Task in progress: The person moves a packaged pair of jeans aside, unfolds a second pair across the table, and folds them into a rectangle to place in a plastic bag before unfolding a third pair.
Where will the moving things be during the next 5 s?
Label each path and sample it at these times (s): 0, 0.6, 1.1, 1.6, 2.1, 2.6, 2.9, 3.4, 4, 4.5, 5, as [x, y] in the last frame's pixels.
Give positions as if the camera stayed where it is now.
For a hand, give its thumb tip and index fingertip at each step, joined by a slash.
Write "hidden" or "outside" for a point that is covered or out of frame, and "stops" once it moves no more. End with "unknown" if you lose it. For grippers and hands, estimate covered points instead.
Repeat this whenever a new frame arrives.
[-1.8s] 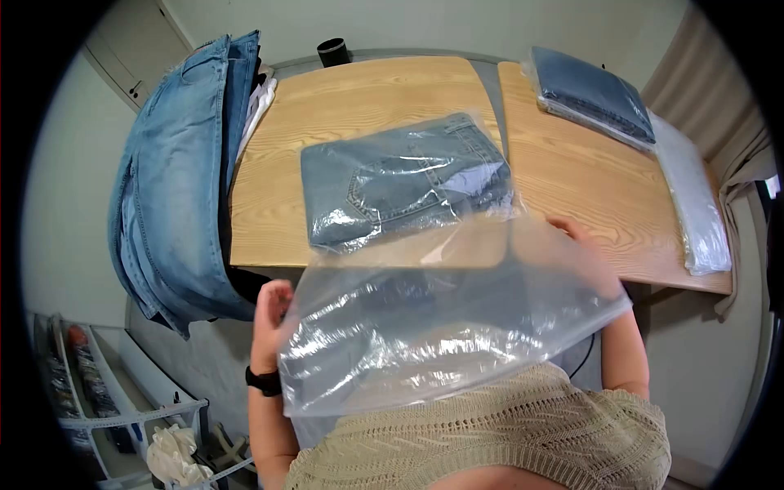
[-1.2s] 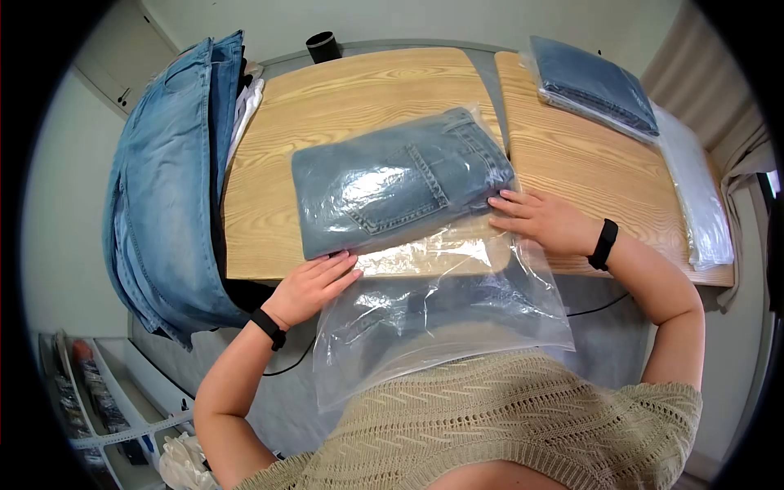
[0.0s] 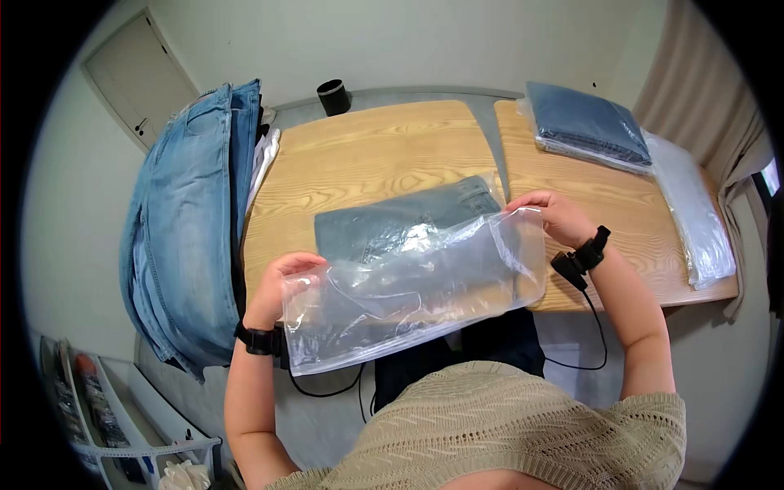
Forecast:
folded grey-blue jeans in clear plastic bag: [412, 230] [414, 239] [419, 244] [433, 256] [432, 252] [427, 246] [429, 242] [429, 251] [424, 248] [438, 246] [435, 247]
left hand: [315, 273]/[318, 255] [313, 234]/[330, 251] [307, 298]/[315, 297] [315, 297]/[324, 304] [362, 298]/[353, 259] [405, 299]/[409, 256] unknown
right hand: [520, 208]/[507, 206] [510, 200]/[505, 213] [528, 241]/[523, 244] [555, 240]/[547, 251] [426, 286]/[417, 263] [440, 269]/[440, 239] [441, 267]/[440, 239] [528, 240]/[530, 223] [425, 264]/[429, 234] [430, 264]/[434, 237] [538, 283]/[544, 245]

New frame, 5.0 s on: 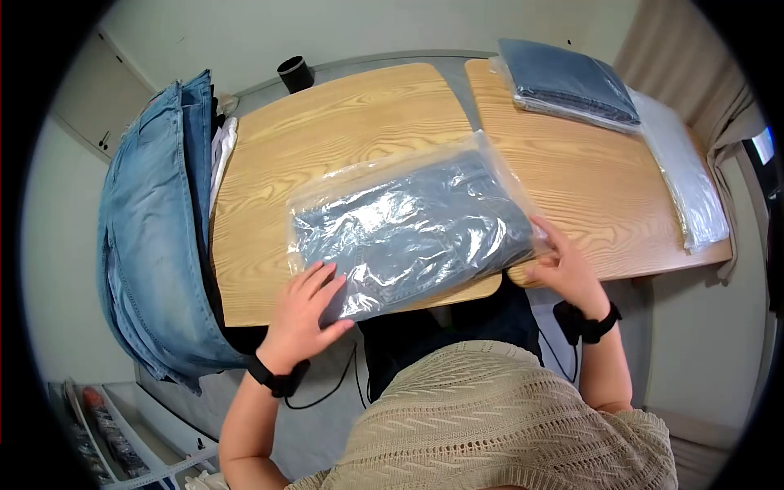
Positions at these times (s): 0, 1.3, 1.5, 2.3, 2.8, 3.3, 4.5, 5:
folded grey-blue jeans in clear plastic bag: [410, 230] [375, 196] [375, 195] [395, 241] [396, 242] [398, 240] [406, 228] [550, 128]
left hand: [345, 325]/[346, 283] [303, 261]/[288, 229] [279, 267]/[256, 236] [330, 276]/[319, 227] [364, 286]/[369, 242] [358, 277]/[363, 235] [288, 282]/[289, 253] [449, 85]/[450, 66]
right hand: [530, 260]/[534, 217] [477, 183]/[469, 152] [495, 173]/[491, 137] [475, 229]/[470, 185] unknown

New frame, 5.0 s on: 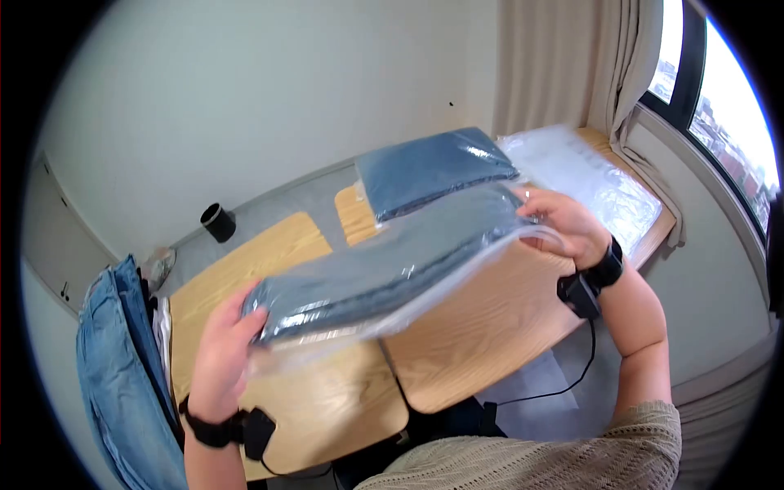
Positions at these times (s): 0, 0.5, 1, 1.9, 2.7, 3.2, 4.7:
folded grey-blue jeans in clear plastic bag: [394, 267] [428, 166] [429, 163] [420, 164] stops
light blue jeans with striped belt loop: [120, 374] [120, 374] [120, 374] [127, 430] [126, 442] outside [274, 443]
left hand: [259, 310]/[264, 278] [369, 195]/[366, 176] [373, 204]/[366, 183] [189, 458]/[178, 461] [145, 442]/[153, 449] [286, 428]/[289, 442] [188, 413]/[182, 409]
right hand: [520, 205]/[497, 191] [502, 158]/[498, 147] [507, 156]/[513, 157] [420, 386]/[441, 399] [408, 398]/[429, 407] [346, 466]/[331, 424] [398, 418]/[385, 410]

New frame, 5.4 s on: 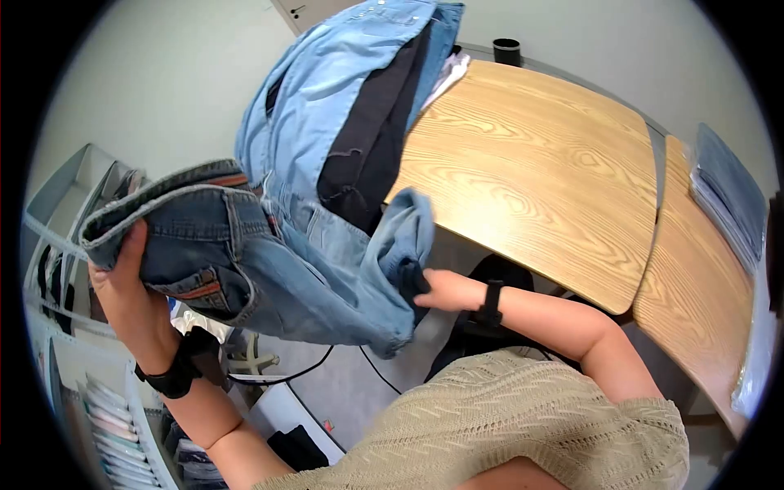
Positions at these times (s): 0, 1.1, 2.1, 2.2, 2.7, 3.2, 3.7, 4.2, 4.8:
light blue jeans with striped belt loop: [300, 269] [323, 275] [334, 213] [335, 212] [322, 221] [324, 216] [332, 230] [291, 215] [242, 224]
left hand: [137, 222]/[126, 204] [156, 261]/[155, 254] [357, 220]/[326, 190] [359, 224]/[331, 192] [367, 249]/[334, 200] [380, 259]/[344, 192] [316, 212]/[292, 169] [191, 115]/[193, 109] unknown
right hand: [412, 293]/[410, 279] [428, 145]/[415, 138] [362, 204]/[343, 207] [361, 202]/[343, 207] [363, 203]/[343, 208] [363, 210]/[352, 215] [328, 190]/[316, 179] [363, 186]/[355, 162] [397, 264]/[391, 235]

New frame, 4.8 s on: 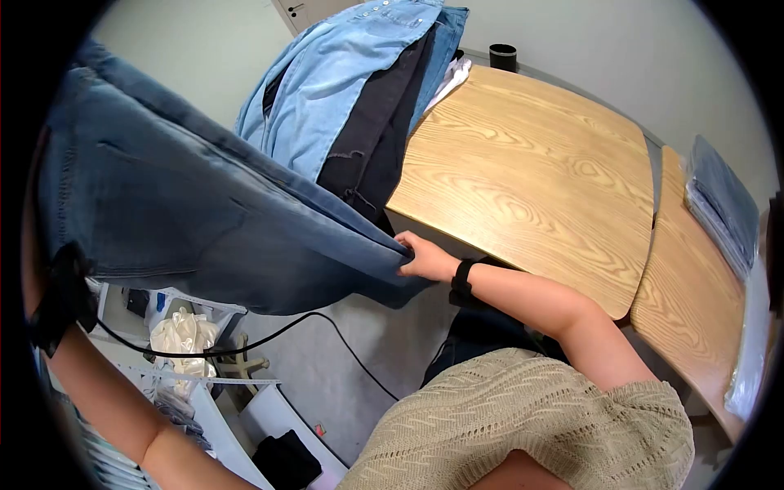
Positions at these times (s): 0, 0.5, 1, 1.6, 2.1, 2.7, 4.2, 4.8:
light blue jeans with striped belt loop: [245, 227] [228, 247] [547, 177] [571, 230] [592, 258] [626, 261] [611, 267] [614, 262]
right hand: [399, 269]/[393, 240] [405, 289]/[397, 285] [766, 258]/[759, 247] [731, 235]/[727, 231] [716, 338]/[716, 346] [747, 351]/[751, 350] [704, 277]/[705, 268] [706, 267]/[709, 264]

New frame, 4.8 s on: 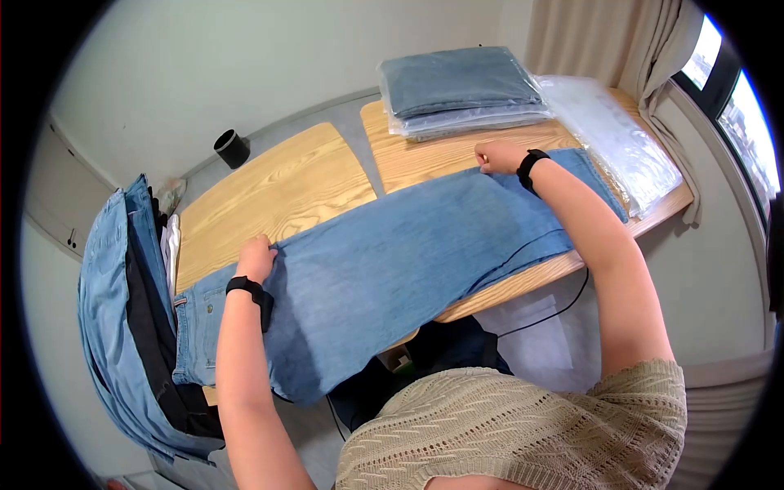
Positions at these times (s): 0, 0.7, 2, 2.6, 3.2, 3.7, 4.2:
light blue jeans with striped belt loop: [386, 269] [417, 252] [379, 278] [332, 299] [327, 304] [320, 310] [317, 314]
left hand: [273, 249]/[265, 243] [271, 246]/[267, 243] [251, 245]/[247, 231] [238, 340]/[222, 309] [292, 390]/[300, 359] [280, 387]/[287, 361] [289, 395]/[284, 361]
right hand: [482, 167]/[483, 161] [600, 189]/[607, 184] [603, 184]/[610, 174] [398, 319]/[385, 290] [368, 366]/[332, 351] [339, 406]/[320, 398] [323, 399]/[309, 391]

